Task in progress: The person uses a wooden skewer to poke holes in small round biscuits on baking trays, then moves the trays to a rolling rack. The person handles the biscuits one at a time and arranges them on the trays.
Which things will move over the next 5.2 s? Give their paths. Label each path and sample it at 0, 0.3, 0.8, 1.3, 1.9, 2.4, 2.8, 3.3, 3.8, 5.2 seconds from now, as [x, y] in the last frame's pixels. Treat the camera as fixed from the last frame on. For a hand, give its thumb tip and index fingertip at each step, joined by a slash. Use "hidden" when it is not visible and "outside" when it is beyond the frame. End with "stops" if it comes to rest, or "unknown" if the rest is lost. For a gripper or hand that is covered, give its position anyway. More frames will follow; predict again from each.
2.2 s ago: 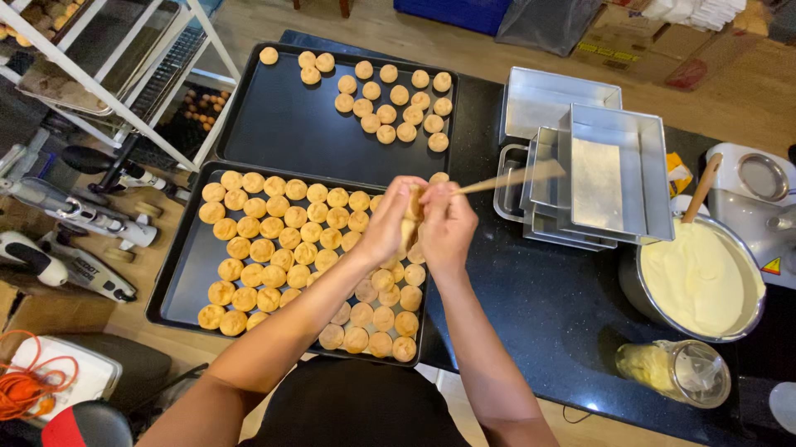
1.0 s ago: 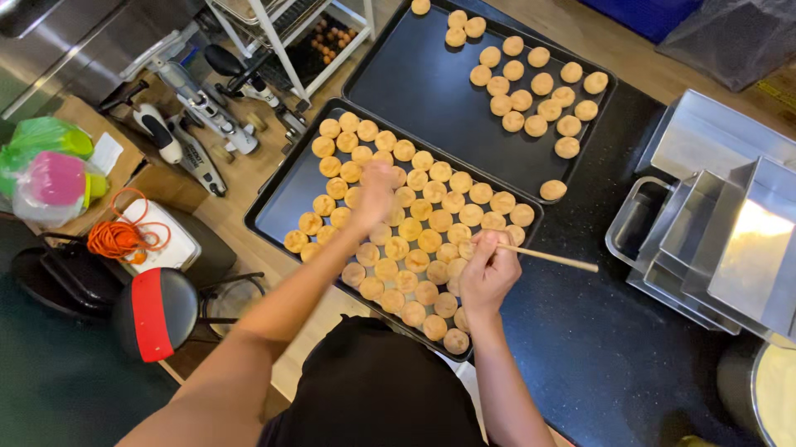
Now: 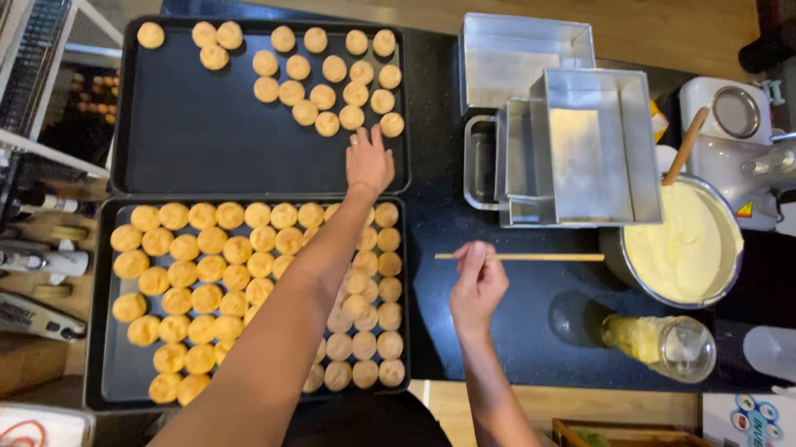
wooden skewer: [520, 257] [508, 255] [493, 201] [502, 251] [487, 255] [461, 338] [464, 302] [339, 305] [304, 299] [466, 221]
small round biscuit: [389, 189] [384, 189] [375, 191] [396, 272] [390, 283] [367, 292] [365, 293] hidden hidden [132, 348]
small round biscuit: [392, 124] [374, 125] [375, 164] [401, 230] [392, 246] [367, 259] [354, 264] [200, 309] [92, 340] [104, 335]
small round biscuit: [305, 112] [305, 112] [305, 112] [305, 112] [305, 112] [305, 112] [305, 112] [305, 112] [305, 112] [334, 159]
small round biscuit: [327, 123] [327, 123] [327, 123] [327, 123] [327, 123] [327, 123] [327, 123] [327, 123] [327, 123] [335, 185]
left hand: [390, 153]/[376, 125] [391, 139]/[382, 116] [367, 144]/[376, 150] [375, 207]/[415, 208] [365, 230]/[401, 226] [333, 241]/[374, 231] [324, 251]/[360, 240] [254, 299]/[267, 286] [110, 330]/[79, 332] [327, 144]/[341, 141]
right hand: [478, 246]/[459, 258] [467, 247]/[450, 261] [454, 196]/[438, 213] [436, 231]/[425, 240] [436, 253]/[420, 257] [390, 317]/[379, 321] [401, 291]/[385, 304] [293, 325]/[290, 341] [266, 327]/[272, 342] [424, 214]/[411, 230]

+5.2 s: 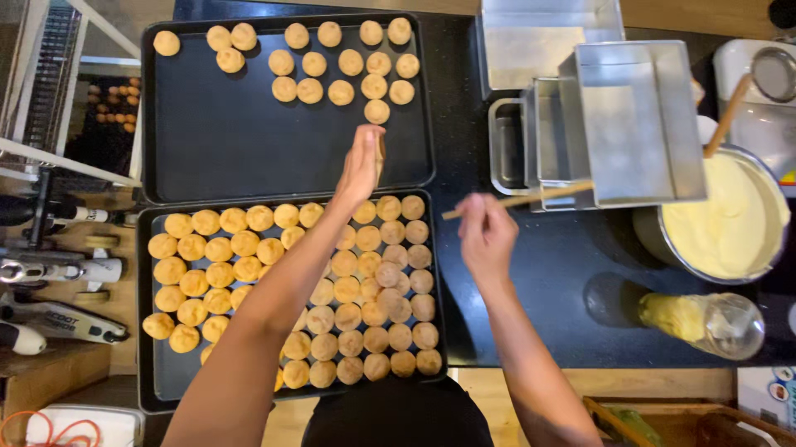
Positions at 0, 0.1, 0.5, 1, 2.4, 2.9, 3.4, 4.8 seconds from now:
wooden skewer: [517, 200] [523, 182] [571, 208] [590, 261] [578, 263] [550, 291] [542, 255] [502, 215]
small round biscuit: [378, 147] [397, 164] [465, 209] [470, 238] [464, 232] [464, 234] [457, 246] hidden
small round biscuit: [377, 173] [396, 196] [464, 251] [471, 279] [465, 274] [467, 278] [460, 289] hidden
left hand: [369, 132]/[380, 129] [375, 149]/[404, 151] [443, 184]/[473, 182] [449, 215]/[478, 207] [442, 219]/[471, 213] [442, 223]/[470, 216] [437, 240]/[456, 226] [393, 116]/[384, 100]
right hand: [475, 196]/[461, 212] [478, 177]/[462, 192] [509, 200]/[496, 211] [526, 243]/[510, 251] [520, 247]/[503, 254] [495, 280]/[486, 290] [488, 267]/[472, 286] [465, 216]/[452, 230]

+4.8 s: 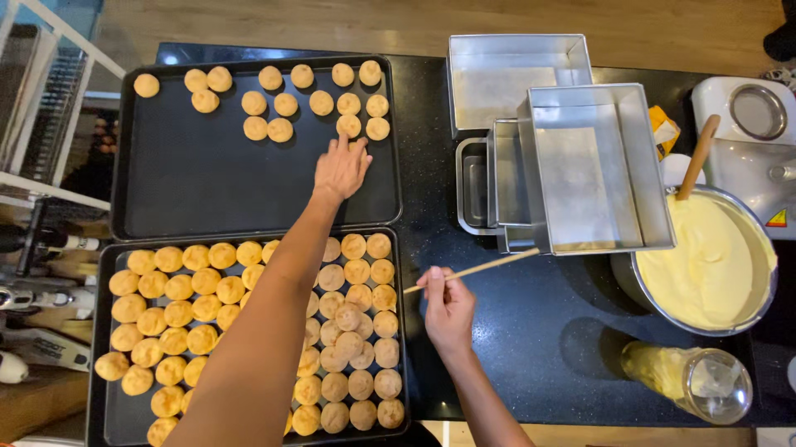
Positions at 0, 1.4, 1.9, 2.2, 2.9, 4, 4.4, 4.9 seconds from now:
wooden skewer: [473, 269] [524, 296] [546, 364] [538, 302] [467, 290] [446, 226] [451, 217] [459, 271]
small round biscuit: hidden [447, 301] [442, 306] [449, 320] [367, 275] hidden hidden hidden
small round biscuit: [348, 149] [446, 353] [445, 363] [452, 377] [382, 315] hidden hidden hidden
small round biscuit: [255, 128] [255, 128] [255, 128] [255, 128] [255, 128] [303, 164] [323, 179] [376, 246]
small round biscuit: [280, 129] [280, 129] [280, 129] [280, 129] [280, 129] [291, 126] [315, 217] [373, 302]
left hand: [370, 159]/[362, 143] [429, 271]/[451, 256] [404, 267]/[438, 256] [415, 284]/[442, 263] [343, 260]/[361, 245] [313, 136]/[307, 114] [300, 163]/[333, 160] [356, 236]/[386, 217]
right hand: [433, 270]/[421, 284] [466, 289]/[456, 293] [469, 337]/[452, 342] [481, 310]/[460, 328] [423, 287]/[406, 297] [409, 218]/[394, 233] [396, 200]/[383, 211] [396, 245]/[393, 252]

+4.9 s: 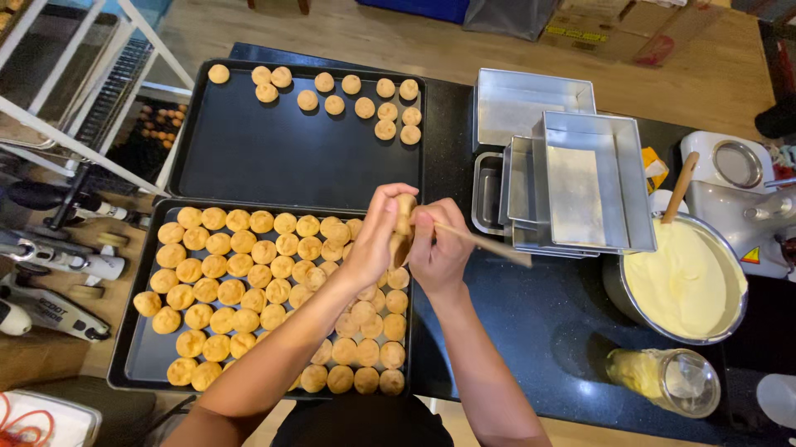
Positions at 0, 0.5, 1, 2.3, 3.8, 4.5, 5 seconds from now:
wooden skewer: [470, 237] [476, 216] [486, 278] [438, 223] [448, 171] [491, 222] [508, 222]
small round biscuit: [404, 211] [427, 240] [425, 246] hidden hidden hidden hidden
small round biscuit: [399, 247] [422, 268] [414, 277] hidden hidden hidden hidden
small round biscuit: [307, 101] [307, 101] [307, 101] [307, 101] [392, 181] [417, 204] [416, 206]
small round biscuit: [335, 106] [335, 106] [335, 106] [335, 106] [391, 217] [412, 241] [414, 241]
left hand: [390, 201]/[413, 194] [410, 225]/[424, 219] [388, 212]/[419, 209] [327, 240]/[297, 239] [372, 157]/[402, 162] [405, 186]/[432, 186] [407, 191]/[431, 191]
right hand: [422, 209]/[417, 217] [436, 218]/[431, 233] [429, 269]/[422, 275] [402, 224]/[390, 243] [405, 163]/[399, 174] [438, 203]/[430, 212] [455, 201]/[437, 212]

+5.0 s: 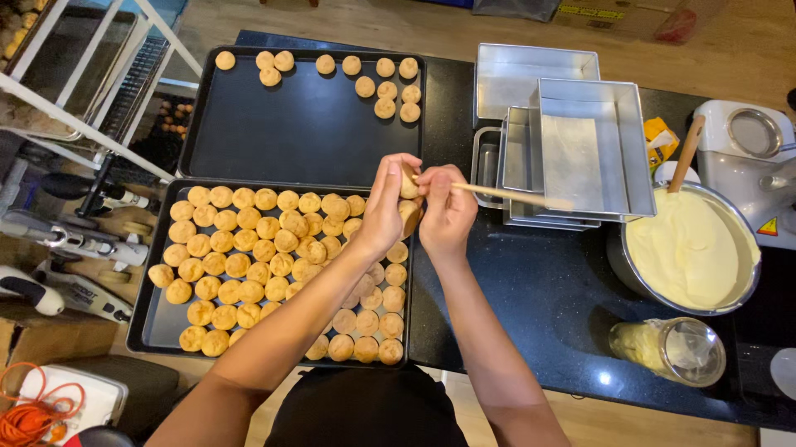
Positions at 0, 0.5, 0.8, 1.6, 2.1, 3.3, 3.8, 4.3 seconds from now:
wooden skewer: [491, 191] [534, 233] [470, 231] [455, 213] [481, 186] [479, 158] [485, 175] [476, 193]
small round biscuit: [409, 183] [395, 172] [400, 170] hidden hidden hidden hidden hidden
small round biscuit: [387, 91] [387, 91] [387, 91] [387, 91] [387, 91] [390, 179] [402, 200] [396, 206]
small round biscuit: [384, 108] [384, 108] [384, 108] [384, 108] [380, 101] [382, 213] [393, 238] [394, 241]
left hand: [393, 165]/[418, 165] [375, 157]/[404, 157] [380, 156]/[406, 155] [360, 216]/[342, 209] [388, 116]/[388, 77] [380, 171]/[407, 161] [392, 188]/[415, 180] [381, 192]/[406, 187]
right hand: [437, 171]/[422, 183] [476, 206]/[458, 213] [415, 203]/[410, 209] [422, 207]/[408, 221] [448, 178]/[433, 193] [426, 162]/[410, 183] [436, 176]/[418, 196] [432, 185]/[413, 198]

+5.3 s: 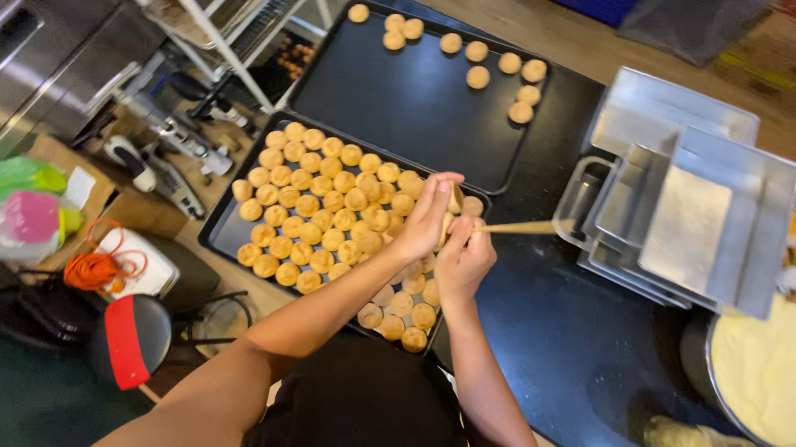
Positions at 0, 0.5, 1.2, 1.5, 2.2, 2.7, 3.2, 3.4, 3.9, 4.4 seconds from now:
wooden skewer: [507, 228] [424, 204] [469, 87] [499, 110] [522, 120] [578, 179] [581, 187] [559, 228] [593, 275] [503, 226]
small round biscuit: [413, 29] [413, 29] [413, 29] [410, 20] [438, 108] [484, 180] [488, 205] [483, 198] [457, 188] [454, 190]
small round biscuit: [394, 40] [394, 40] [394, 40] [397, 33] [428, 147] [468, 210] [471, 225] [465, 222] [446, 217] [445, 219]
left hand: [442, 182]/[460, 180] [222, 200]/[206, 197] [384, 46]/[371, 15] [423, 30]/[411, 5] [423, 84]/[449, 91] [478, 157]/[503, 166] [486, 180]/[506, 190] [481, 176]/[500, 185] [444, 167]/[470, 176] [435, 172]/[459, 174]
right hand: [464, 217]/[456, 229] [388, 201]/[378, 216] [440, 82]/[427, 98] [469, 104]/[453, 116] [469, 81]/[461, 93] [524, 168]/[500, 183] [527, 183]/[506, 201] [511, 197]/[496, 204] [545, 234]/[515, 238] [460, 217]/[454, 225]

